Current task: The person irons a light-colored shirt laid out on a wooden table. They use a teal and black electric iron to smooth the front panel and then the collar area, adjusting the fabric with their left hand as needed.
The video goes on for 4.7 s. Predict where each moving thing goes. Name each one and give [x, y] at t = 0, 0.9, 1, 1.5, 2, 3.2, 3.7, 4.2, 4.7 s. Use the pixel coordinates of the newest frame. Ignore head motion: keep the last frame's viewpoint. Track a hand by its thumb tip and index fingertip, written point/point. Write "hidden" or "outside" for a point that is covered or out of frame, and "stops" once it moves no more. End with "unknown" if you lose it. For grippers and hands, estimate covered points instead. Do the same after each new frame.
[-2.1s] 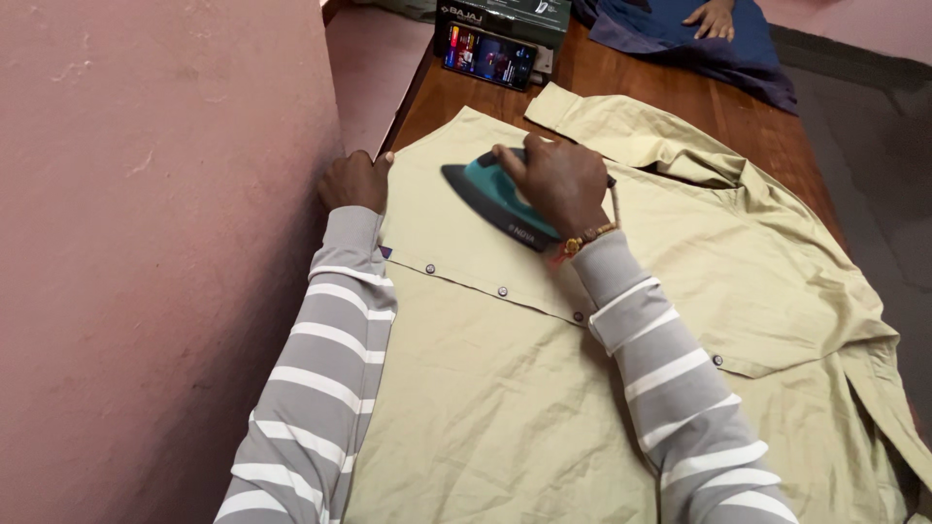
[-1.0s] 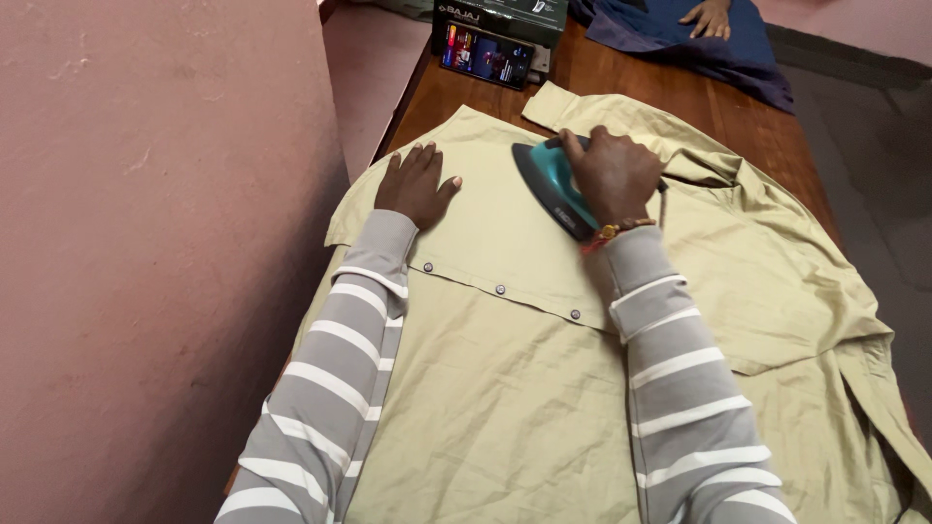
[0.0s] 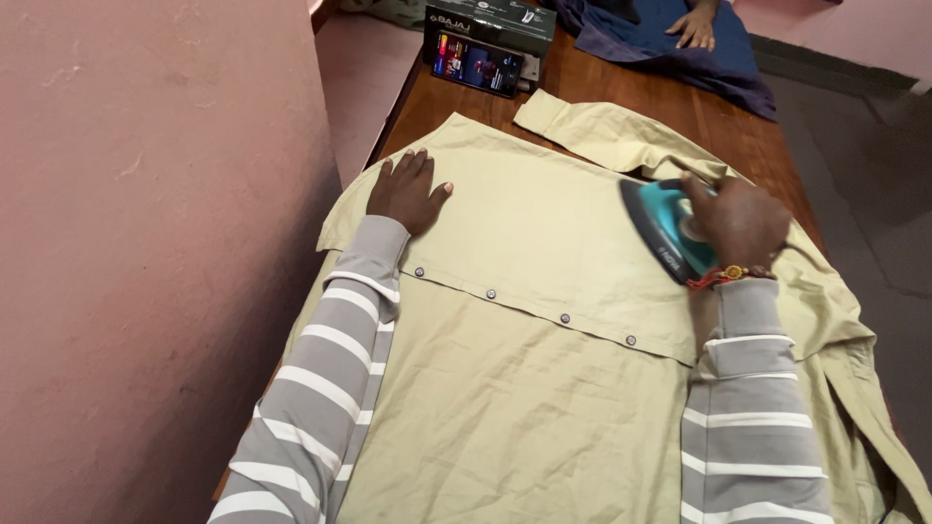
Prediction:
teal and black electric iron: [673, 229] [521, 248] [510, 259] [500, 256] [519, 244] [655, 222] [484, 233] [503, 162] [589, 190]
left hand: [449, 185]/[428, 154] [456, 160]/[438, 140] [462, 151]/[441, 118] [470, 112]/[449, 107] [485, 119]/[472, 98] [446, 162]/[435, 143] [428, 136]/[427, 119] [453, 169]/[443, 152] [450, 173]/[435, 147]
right hand: [682, 178]/[714, 209] [516, 217]/[549, 215] [506, 229]/[539, 227] [492, 233]/[532, 235] [513, 221]/[552, 224] [658, 169]/[686, 195] [467, 192]/[511, 198] [497, 110]/[529, 130] [591, 140]/[623, 158]

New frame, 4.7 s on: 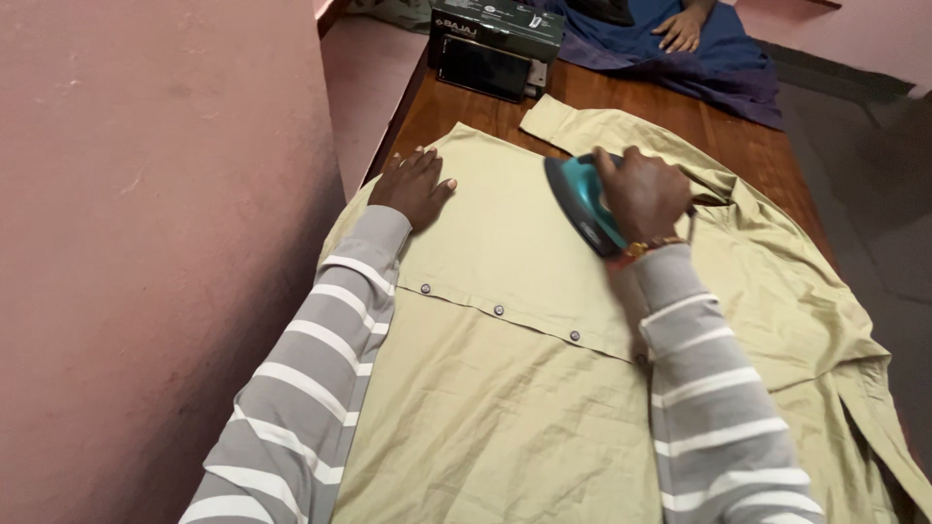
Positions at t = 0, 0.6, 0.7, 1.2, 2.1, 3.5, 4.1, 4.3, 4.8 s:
teal and black electric iron: [594, 202] [702, 246] [657, 241] [583, 236] [593, 233] stops
left hand: [453, 183]/[437, 156] [469, 163]/[456, 153] [483, 160]/[478, 142] [485, 153]/[480, 137] [445, 108]/[444, 89] [450, 103]/[450, 90] [450, 111]/[449, 103] stops
right hand: [597, 151]/[628, 170] [708, 197]/[744, 230] [662, 195]/[696, 218] [582, 202]/[623, 214] [594, 200]/[632, 214] [596, 204]/[635, 220] stops

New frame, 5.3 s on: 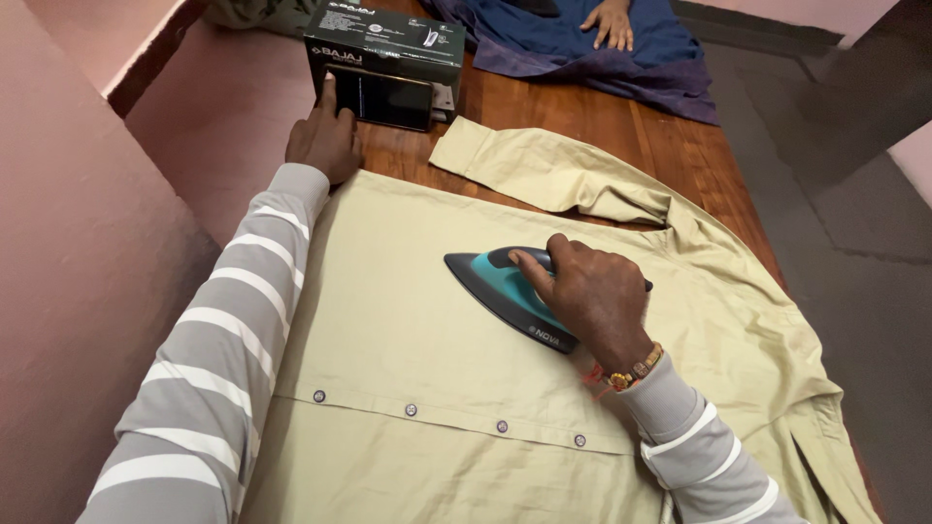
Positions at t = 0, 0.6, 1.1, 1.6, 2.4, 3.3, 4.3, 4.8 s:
teal and black electric iron: [520, 294] [519, 295] [518, 295] [518, 295] [518, 295] [519, 296] [522, 296] [610, 301]
left hand: [354, 137]/[346, 125] [356, 142]/[350, 122] [353, 136]/[344, 119] [351, 134]/[344, 123] [347, 134]/[345, 128] [348, 132]/[344, 113] [388, 189]/[383, 185] [376, 198]/[371, 195]
right hand: [513, 258]/[562, 269] [514, 259]/[562, 270] [514, 260]/[562, 270] [514, 260]/[562, 271] [515, 260]/[563, 270] [515, 261]/[564, 271] [516, 258]/[565, 266] [608, 255]/[652, 268]

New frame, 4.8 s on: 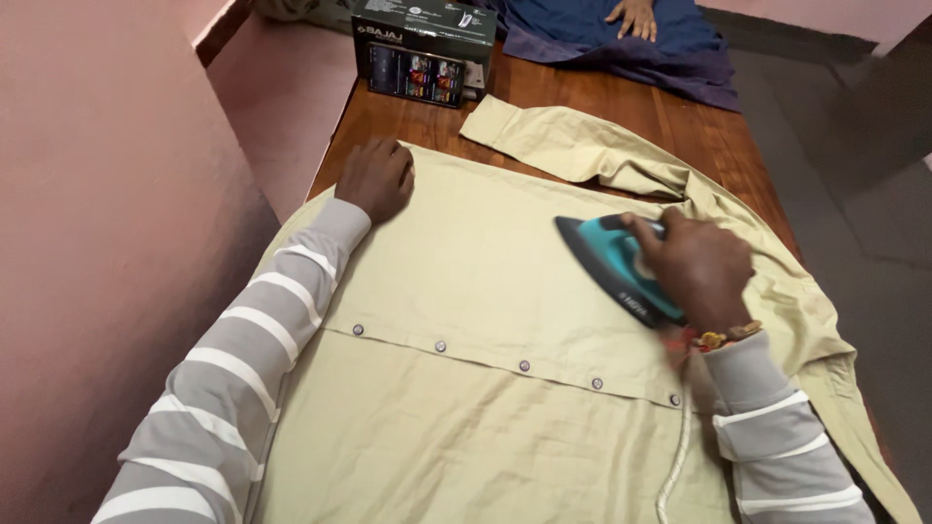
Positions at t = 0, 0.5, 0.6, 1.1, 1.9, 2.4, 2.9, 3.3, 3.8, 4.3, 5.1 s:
teal and black electric iron: [623, 266] [537, 282] [503, 297] [467, 272] [664, 236] [514, 277] [486, 282] [575, 265] [705, 267] [706, 241] [550, 257]
left hand: [410, 169]/[404, 167] [412, 176]/[404, 172] [413, 179]/[406, 172] [408, 182]/[406, 168] [399, 199]/[392, 178] [399, 199]/[391, 176] [398, 200]/[393, 196] stops
right hand: [623, 221]/[665, 237] [533, 245]/[576, 243] [495, 264]/[540, 257] [449, 236]/[496, 235] [672, 186]/[706, 215] [504, 239]/[542, 236] [473, 244]/[518, 242] [572, 225]/[606, 233] [726, 224]/[765, 251] [729, 190]/[764, 220] [543, 224]/[585, 225]

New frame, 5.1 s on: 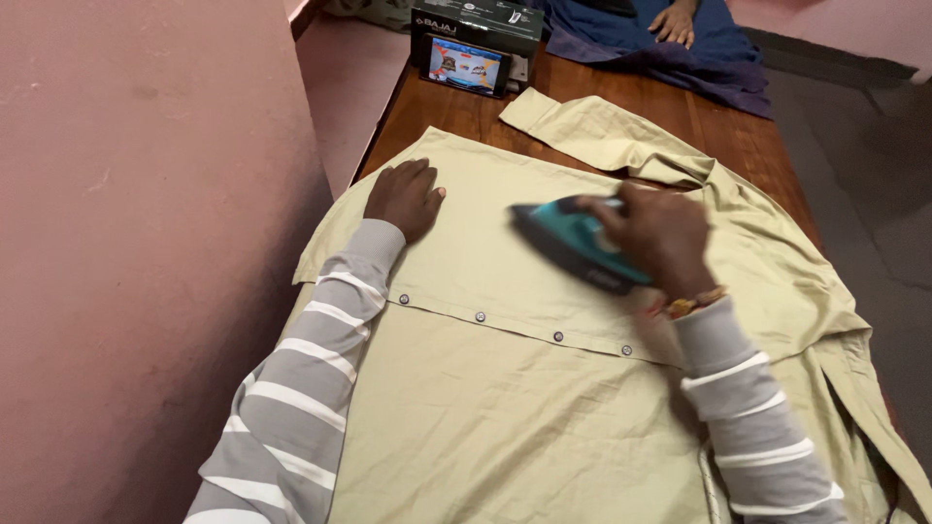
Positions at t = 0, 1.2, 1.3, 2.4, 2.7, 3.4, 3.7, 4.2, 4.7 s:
teal and black electric iron: [582, 243] [610, 257] [621, 256] [534, 284] [583, 276] [743, 269] [699, 261] [547, 288] [682, 252]
right hand: [579, 210]/[618, 215] [600, 218]/[626, 222] [614, 213]/[641, 220] [529, 253]/[565, 253] [575, 241]/[599, 247] [751, 225]/[790, 271] [700, 212]/[725, 245] [538, 258]/[566, 250] [688, 239]/[703, 209]

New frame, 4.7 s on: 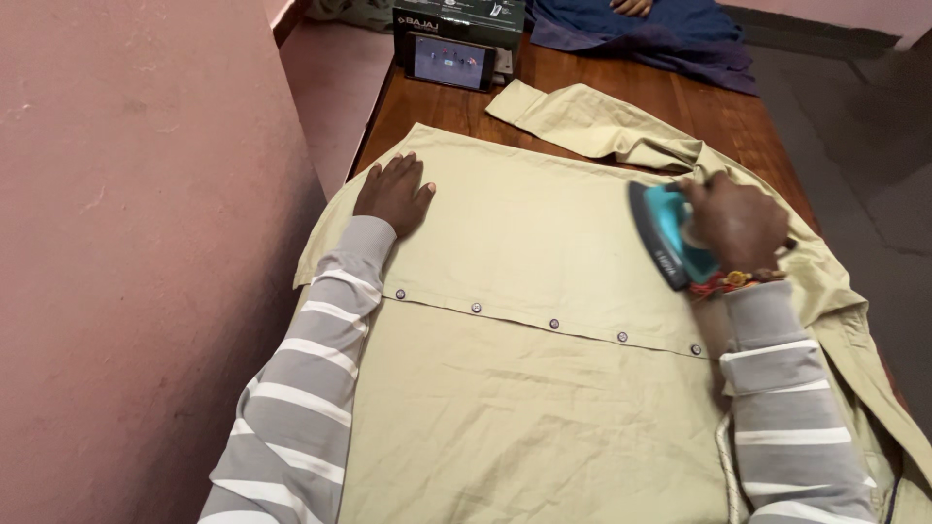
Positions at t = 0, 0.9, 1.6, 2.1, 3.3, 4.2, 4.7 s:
teal and black electric iron: [676, 233] [606, 250] [554, 240] [639, 244] [464, 191] [454, 188] [562, 260]
left hand: [431, 186]/[418, 162] [441, 182]/[430, 161] [591, 199]/[548, 174] [679, 209]/[671, 179] [480, 151]/[484, 136] [468, 147]/[468, 124] [590, 225]/[600, 203]
right hand: [681, 219]/[695, 189] [626, 200]/[623, 185] [684, 205]/[688, 204] [700, 205]/[700, 203] [681, 211]/[684, 204] stops

